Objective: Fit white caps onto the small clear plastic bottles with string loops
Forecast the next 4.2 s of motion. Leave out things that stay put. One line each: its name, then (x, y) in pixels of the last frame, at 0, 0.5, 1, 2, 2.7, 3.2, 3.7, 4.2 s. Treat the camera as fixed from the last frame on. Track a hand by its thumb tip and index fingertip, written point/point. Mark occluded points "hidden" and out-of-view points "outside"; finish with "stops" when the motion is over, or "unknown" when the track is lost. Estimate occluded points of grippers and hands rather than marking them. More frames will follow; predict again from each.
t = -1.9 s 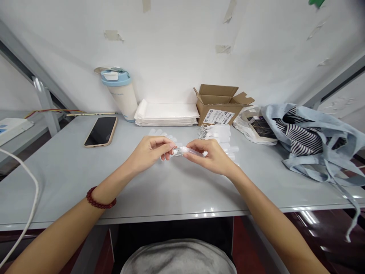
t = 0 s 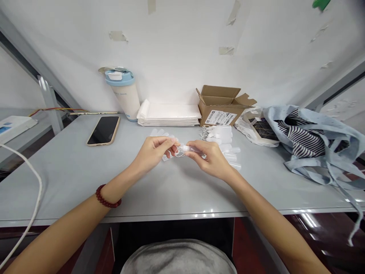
small clear bottle with white cap and string loop: (192, 150) (192, 151) (183, 146) (176, 142) stops
small clear bottle with white cap and string loop: hidden hidden hidden (214, 155) (202, 147) (197, 151) stops
left hand: (177, 141)/(179, 150) (179, 147)/(178, 152) (174, 140)/(174, 148) (164, 138)/(163, 138) (175, 142)/(174, 147) (179, 146)/(178, 156) (181, 147)/(182, 155) (181, 150)/(180, 158)
right hand: (185, 152)/(185, 152) (186, 153)/(184, 151) (190, 149)/(188, 148) (217, 154)/(210, 151) (201, 150)/(198, 147) (195, 154)/(194, 151) stops

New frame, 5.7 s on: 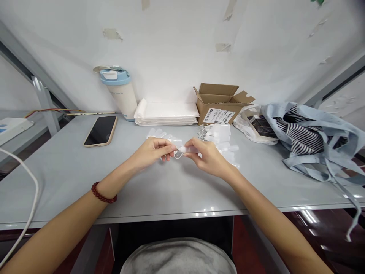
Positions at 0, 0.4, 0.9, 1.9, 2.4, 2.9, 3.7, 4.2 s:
small clear bottle with white cap and string loop: (190, 151) (189, 153) (189, 154) (174, 134) (162, 135) (164, 136) hidden hidden
small clear bottle with white cap and string loop: hidden hidden hidden hidden (216, 162) (208, 161) (195, 165) (196, 164)
left hand: (177, 147)/(175, 155) (179, 151)/(174, 159) (179, 150)/(175, 159) (163, 132)/(162, 140) (153, 134)/(151, 143) (162, 137)/(159, 145) (180, 148)/(183, 144) (181, 151)/(180, 153)
right hand: (186, 154)/(187, 151) (186, 156)/(186, 155) (185, 155)/(186, 154) (191, 151)/(192, 143) (209, 157)/(220, 162) (207, 160)/(215, 162) (192, 164)/(201, 166) (192, 162)/(200, 167)

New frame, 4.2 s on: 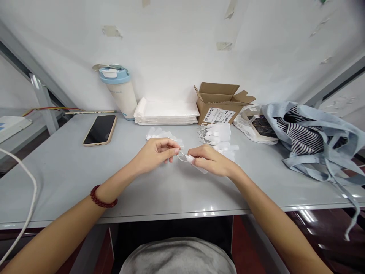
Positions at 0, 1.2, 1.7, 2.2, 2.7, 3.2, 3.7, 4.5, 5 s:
small clear bottle with white cap and string loop: (197, 164) (196, 163) (196, 162) (195, 161) (192, 154) stops
left hand: (181, 150)/(180, 152) (182, 155)/(182, 157) (183, 157)/(183, 159) (183, 152)/(183, 156) (180, 148)/(178, 155) (181, 150)/(177, 158) (180, 151)/(177, 160) (182, 151)/(178, 158) (180, 150)/(176, 158)
right hand: (192, 162)/(201, 167) (191, 161)/(203, 164) (191, 162)/(201, 164) (190, 161)/(199, 165) (185, 156)/(194, 164) (184, 154)/(190, 162) (184, 155)/(191, 163) (184, 155)/(190, 163) (182, 158)/(188, 162)

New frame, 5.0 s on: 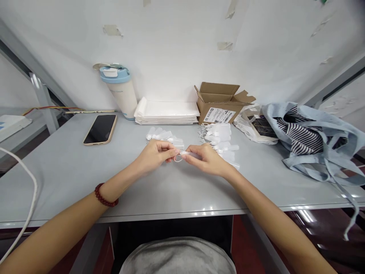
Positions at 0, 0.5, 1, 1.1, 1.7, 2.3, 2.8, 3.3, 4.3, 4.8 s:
small clear bottle with white cap and string loop: (190, 155) (167, 136) (168, 136) (168, 136) (168, 136) hidden hidden hidden hidden hidden
small clear bottle with white cap and string loop: hidden (230, 164) (229, 164) (228, 166) (224, 167) (195, 165) (196, 157) stops
left hand: (180, 150)/(176, 157) (157, 137)/(157, 142) (158, 135)/(156, 141) (158, 136)/(158, 143) (165, 140)/(165, 146) (180, 148)/(180, 153) (180, 152)/(181, 160) stops
right hand: (182, 157)/(188, 162) (206, 149)/(212, 153) (224, 161)/(231, 163) (224, 164)/(231, 163) (211, 157)/(221, 156) (190, 165)/(197, 168) (189, 159)/(198, 164) stops

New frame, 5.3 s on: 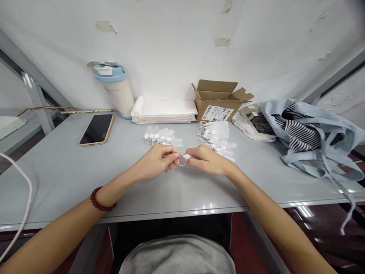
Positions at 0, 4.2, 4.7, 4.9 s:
small clear bottle with white cap and string loop: (194, 158) (198, 149) stops
right hand: (187, 160)/(199, 163) (190, 150)/(201, 155) stops

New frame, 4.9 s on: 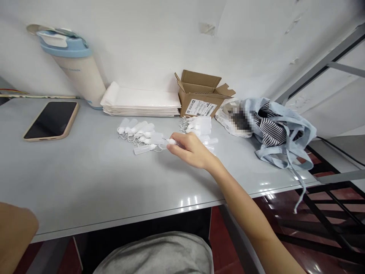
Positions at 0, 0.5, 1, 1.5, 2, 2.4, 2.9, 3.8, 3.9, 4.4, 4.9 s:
small clear bottle with white cap and string loop: (179, 145) (175, 148) (172, 152) (172, 154) (173, 152) (172, 155) (172, 153) (173, 152) (173, 152) (171, 154) (135, 123)
right hand: (170, 146)/(179, 151) (164, 150)/(176, 155) (163, 155)/(173, 158) (165, 157)/(174, 160) (165, 155)/(173, 158) (165, 157)/(175, 159) (165, 155)/(172, 159) (165, 153)/(172, 158) (165, 154)/(172, 158) (160, 156)/(169, 160) (196, 129)/(195, 131)

